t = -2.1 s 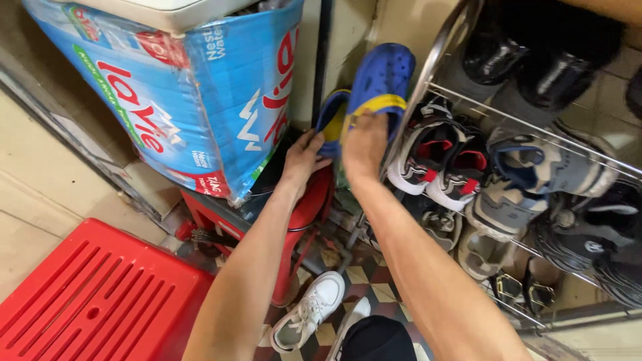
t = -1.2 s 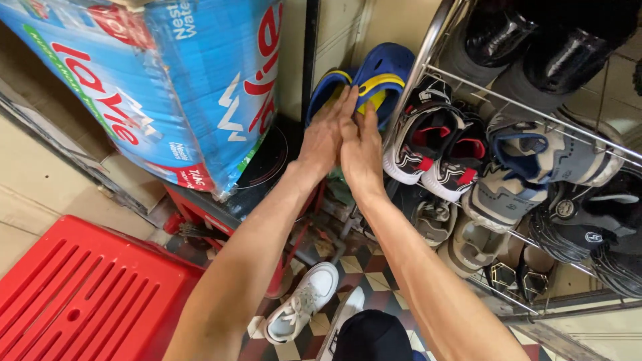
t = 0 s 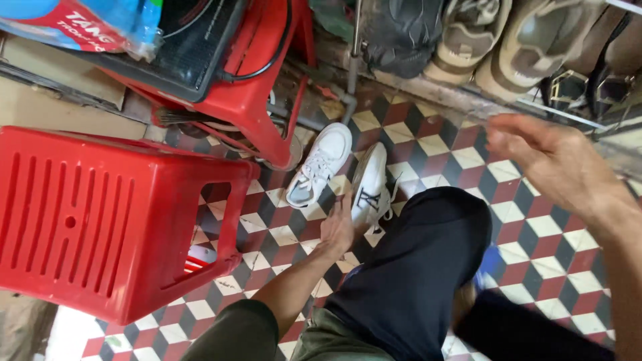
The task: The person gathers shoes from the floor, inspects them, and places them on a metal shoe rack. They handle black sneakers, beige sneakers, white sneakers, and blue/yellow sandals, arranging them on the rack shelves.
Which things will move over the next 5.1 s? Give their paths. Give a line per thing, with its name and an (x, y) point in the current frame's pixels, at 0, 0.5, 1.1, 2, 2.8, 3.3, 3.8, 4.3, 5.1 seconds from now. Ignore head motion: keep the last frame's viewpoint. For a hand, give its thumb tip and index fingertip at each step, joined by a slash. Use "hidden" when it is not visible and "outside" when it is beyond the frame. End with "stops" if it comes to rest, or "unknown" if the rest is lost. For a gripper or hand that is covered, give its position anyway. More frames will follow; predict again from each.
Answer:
white sneaker with black logo: (319, 165) (319, 165) (319, 165) (319, 165) (319, 166) (325, 167) (386, 198) (536, 264) (496, 251)
white sneaker with black logo: (369, 191) (369, 187) (435, 230) (435, 227) (440, 242) (447, 242) (459, 245) (477, 254) (454, 250)
left hand: (352, 222)/(348, 188) (370, 222)/(346, 188) (412, 249)/(403, 230) (430, 233)/(432, 224) (295, 193)/(290, 181) (317, 196)/(311, 189) (378, 195)/(367, 201) (538, 294)/(528, 284) (437, 259)/(427, 233)
right hand: (498, 136)/(490, 123) (513, 224)/(511, 212) (496, 292)/(490, 275) (447, 271)/(445, 264) (427, 266)/(437, 266) (448, 269)/(454, 266) (449, 274)/(451, 271) (550, 298)/(550, 284) (475, 280)/(482, 284)

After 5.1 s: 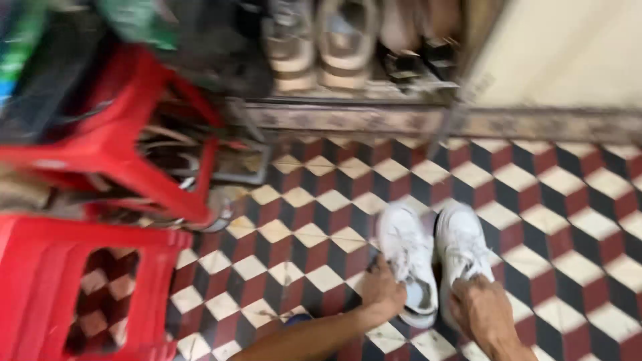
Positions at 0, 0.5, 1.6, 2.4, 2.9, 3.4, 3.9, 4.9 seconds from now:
white sneaker with black logo: (464, 256) (346, 176) outside outside outside outside outside hidden
white sneaker with black logo: (407, 263) (276, 190) outside outside outside outside outside hidden
left hand: (399, 283)/(380, 256) (266, 209)/(263, 190) outside outside outside outside outside (279, 146)/(298, 155)
right hand: (452, 297)/(462, 300) (323, 222)/(339, 234) outside outside outside outside outside (255, 145)/(255, 156)

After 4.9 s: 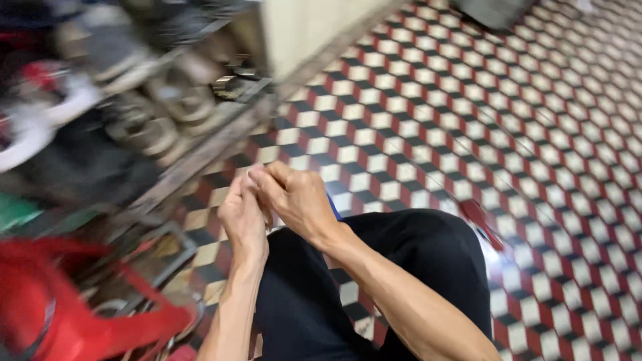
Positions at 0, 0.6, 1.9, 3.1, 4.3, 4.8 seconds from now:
dark red sandal: (481, 225) (481, 225) hidden hidden (192, 173) (177, 160)
left hand: (248, 174)/(260, 170) (398, 171)/(417, 174) (383, 196)/(376, 200) (165, 180)/(154, 175) (194, 169)/(197, 169) (159, 170)/(167, 164)
right hand: (258, 174)/(257, 181) (411, 199)/(413, 171) unknown

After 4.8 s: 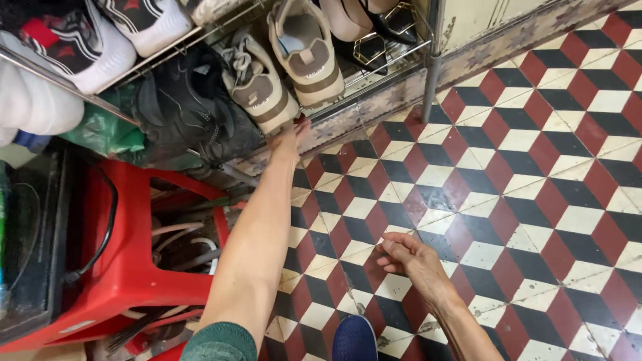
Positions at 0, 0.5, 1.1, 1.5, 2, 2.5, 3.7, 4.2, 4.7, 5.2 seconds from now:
left hand: (282, 129)/(292, 125) (401, 213)/(411, 226) outside unknown
right hand: (386, 243)/(381, 239) (422, 236)/(414, 235) unknown

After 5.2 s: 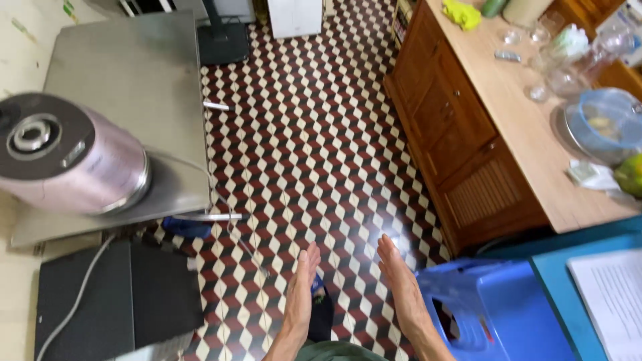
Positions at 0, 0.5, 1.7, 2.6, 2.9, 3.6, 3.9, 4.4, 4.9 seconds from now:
left hand: (301, 253)/(313, 244) (292, 144)/(305, 149) outside/(345, 11) outside outside outside outside outside outside
right hand: (393, 248)/(385, 236) (367, 135)/(363, 141) outside outside outside outside outside outside outside

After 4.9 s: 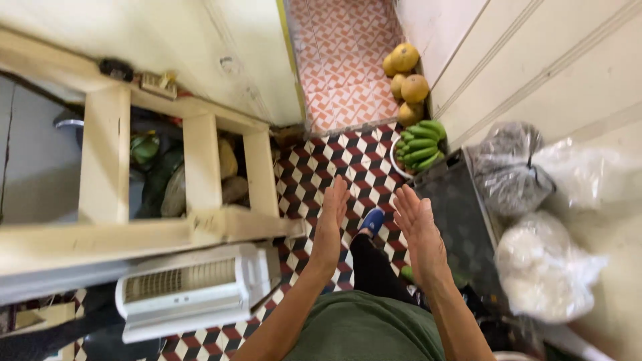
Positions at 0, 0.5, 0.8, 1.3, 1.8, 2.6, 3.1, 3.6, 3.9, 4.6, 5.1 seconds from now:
left hand: (328, 194)/(340, 177) (368, 63)/(376, 58) outside/(372, 7) outside outside outside outside outside outside outside outside
right hand: (430, 204)/(408, 187) (463, 50)/(436, 57) outside outside outside outside outside outside outside outside outside

